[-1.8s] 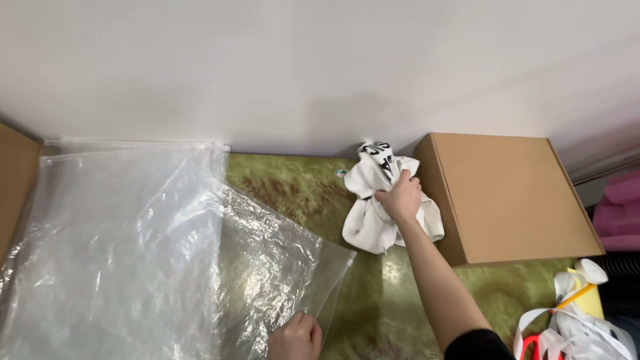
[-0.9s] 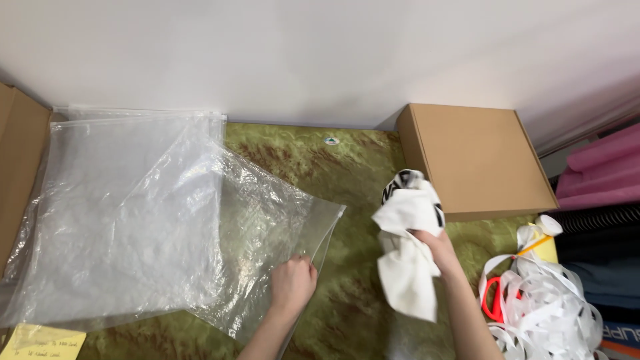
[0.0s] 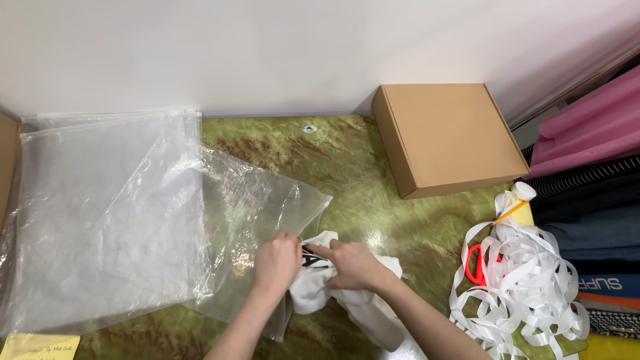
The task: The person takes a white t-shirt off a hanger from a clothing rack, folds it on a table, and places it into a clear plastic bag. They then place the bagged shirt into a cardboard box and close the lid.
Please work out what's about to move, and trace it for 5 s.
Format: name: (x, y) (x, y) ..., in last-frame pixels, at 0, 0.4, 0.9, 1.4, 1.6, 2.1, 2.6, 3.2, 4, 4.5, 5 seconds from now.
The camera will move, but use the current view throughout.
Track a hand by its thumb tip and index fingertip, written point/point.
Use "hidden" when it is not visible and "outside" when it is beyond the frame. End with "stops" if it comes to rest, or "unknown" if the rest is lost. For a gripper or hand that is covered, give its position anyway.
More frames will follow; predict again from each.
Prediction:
white t-shirt with black lettering: (338, 280) (302, 262) (267, 225) (258, 205) (249, 205) (250, 204) (232, 190) (210, 182) (183, 169) (202, 178) (207, 182)
clear plastic zip bag: (245, 235) (247, 235) (237, 203) (251, 180) (254, 178) (254, 181) (257, 194) (251, 206) (245, 209) (239, 209) (235, 213)
left hand: (295, 244)/(294, 248) (312, 257)/(313, 239) (318, 269)/(315, 271) (263, 267)/(222, 251) (245, 271)/(233, 271) (224, 277)/(240, 271) (255, 292)/(261, 301) (259, 314)/(257, 319) (256, 309)/(254, 316) (246, 311)/(249, 325) (192, 332)/(200, 331)
right hand: (332, 285)/(307, 249) (313, 244)/(308, 242) (272, 214)/(281, 199) (279, 203)/(303, 187) (255, 223)/(294, 188) (264, 212)/(275, 200) (248, 192)/(268, 170) (211, 222)/(216, 185) (173, 227)/(192, 183) (363, 221)/(351, 230) (333, 239)/(330, 248)

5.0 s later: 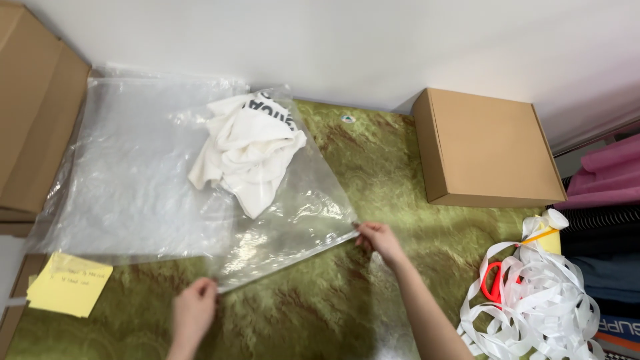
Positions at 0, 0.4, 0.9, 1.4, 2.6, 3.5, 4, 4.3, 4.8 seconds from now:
white t-shirt with black lettering: (250, 150) (249, 160) (252, 164) (254, 166) (287, 201) (288, 207) stops
clear plastic zip bag: (270, 185) (254, 200) (255, 203) (264, 204) (303, 247) (310, 247) (310, 247) (301, 238) (292, 222)
left hand: (213, 287)/(220, 288) (288, 296)/(293, 297) (337, 266)/(337, 280) (281, 280)/(283, 290) (231, 335)/(224, 309) (261, 310)/(267, 291) (264, 326)/(275, 306) (243, 302)/(258, 288) (224, 257)/(235, 271)
right hand: (358, 228)/(354, 236) (338, 260)/(341, 278) (345, 264)/(352, 279) (356, 258)/(364, 271) (405, 286)/(392, 285) (398, 258)/(395, 239) (382, 265)/(377, 263) (389, 255)/(391, 264) (367, 219)/(361, 212)

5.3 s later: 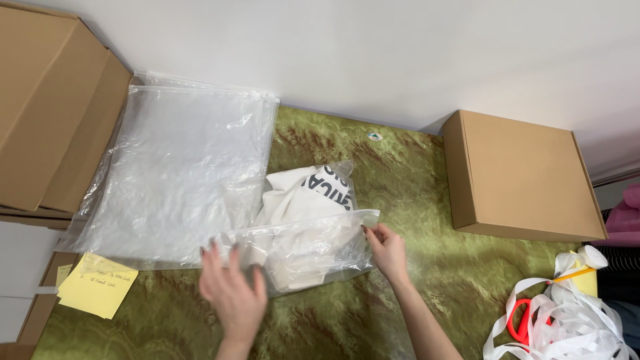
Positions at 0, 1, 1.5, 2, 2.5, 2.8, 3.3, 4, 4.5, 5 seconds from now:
white t-shirt with black lettering: (305, 222) (295, 203) (285, 206) (285, 203) (287, 206) (289, 207) (289, 208) (283, 290) (276, 299) (207, 274)
clear plastic zip bag: (303, 230) (298, 215) (289, 212) (290, 209) (288, 211) (286, 213) (287, 219) (277, 290) (273, 299) (207, 274)
left hand: (256, 269)/(235, 243) (296, 247)/(283, 217) (296, 244)/(282, 217) (291, 242)/(277, 214) (288, 243)/(275, 213) (280, 282)/(262, 236) (237, 285)/(251, 257) (212, 235)/(214, 240) (203, 278)/(207, 289) (109, 240)/(118, 259)
right hand: (365, 230)/(367, 242) (290, 225)/(293, 197) (290, 224)/(292, 197) (296, 222)/(301, 190) (312, 221)/(317, 191) (337, 241)/(340, 208) (357, 239)/(350, 228) (351, 220)/(354, 216) (337, 257)/(337, 258) (280, 233)/(288, 242)

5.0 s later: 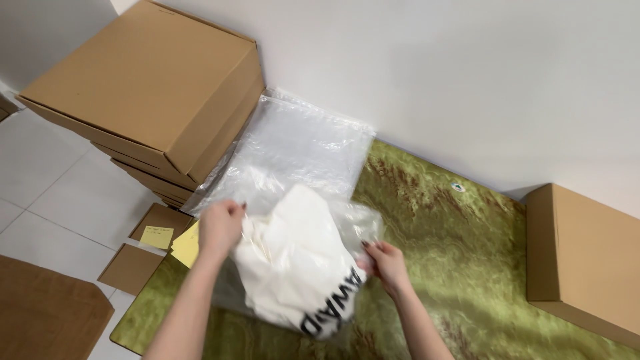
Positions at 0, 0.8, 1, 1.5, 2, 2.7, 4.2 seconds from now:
white t-shirt with black lettering: (298, 260) (275, 224) stops
clear plastic zip bag: (298, 260) (275, 227) stops
left hand: (239, 207)/(240, 224) (278, 224)/(263, 202) (281, 223)/(264, 200) (352, 271)/(345, 237) outside outside outside
right hand: (365, 244)/(372, 254) (297, 244)/(311, 219) (310, 239)/(321, 219) (402, 268)/(417, 254) outside outside outside

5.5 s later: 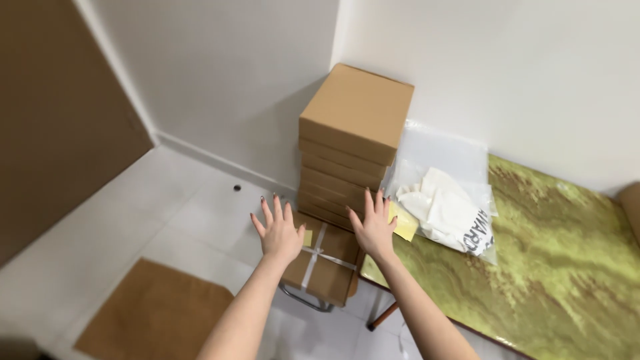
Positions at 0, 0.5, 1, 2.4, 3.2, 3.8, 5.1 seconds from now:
brown cardboard box: (358, 108) (358, 108) (362, 105) (348, 127) (333, 146) (291, 201) outside
left hand: (304, 226)/(286, 206) (318, 149)/(306, 129) (320, 117)/(307, 104) (303, 117)/(300, 113) (287, 144)/(279, 135) (246, 242)/(216, 223) outside
right hand: (350, 210)/(367, 192) (373, 155)/(398, 148) (386, 126)/(411, 130) (387, 143)/(388, 147) (381, 172)/(384, 166) (359, 220)/(368, 203) outside

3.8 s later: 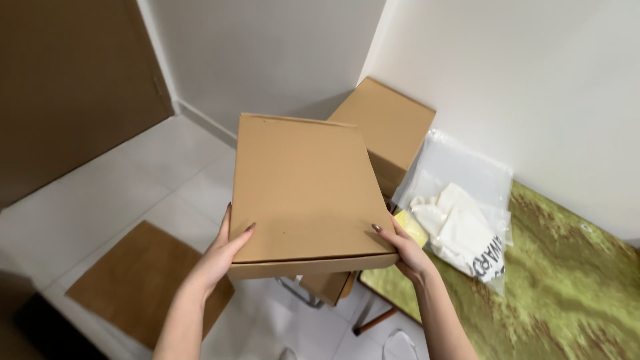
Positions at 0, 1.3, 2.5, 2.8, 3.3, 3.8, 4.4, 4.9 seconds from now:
brown cardboard box: (308, 192) outside outside outside outside outside outside (638, 292)
left hand: (260, 225)/(231, 201) outside outside outside outside outside/(594, 328) (593, 298)/(564, 275) (576, 269)/(559, 248)
right hand: (376, 225)/(387, 208) outside outside outside outside outside outside outside

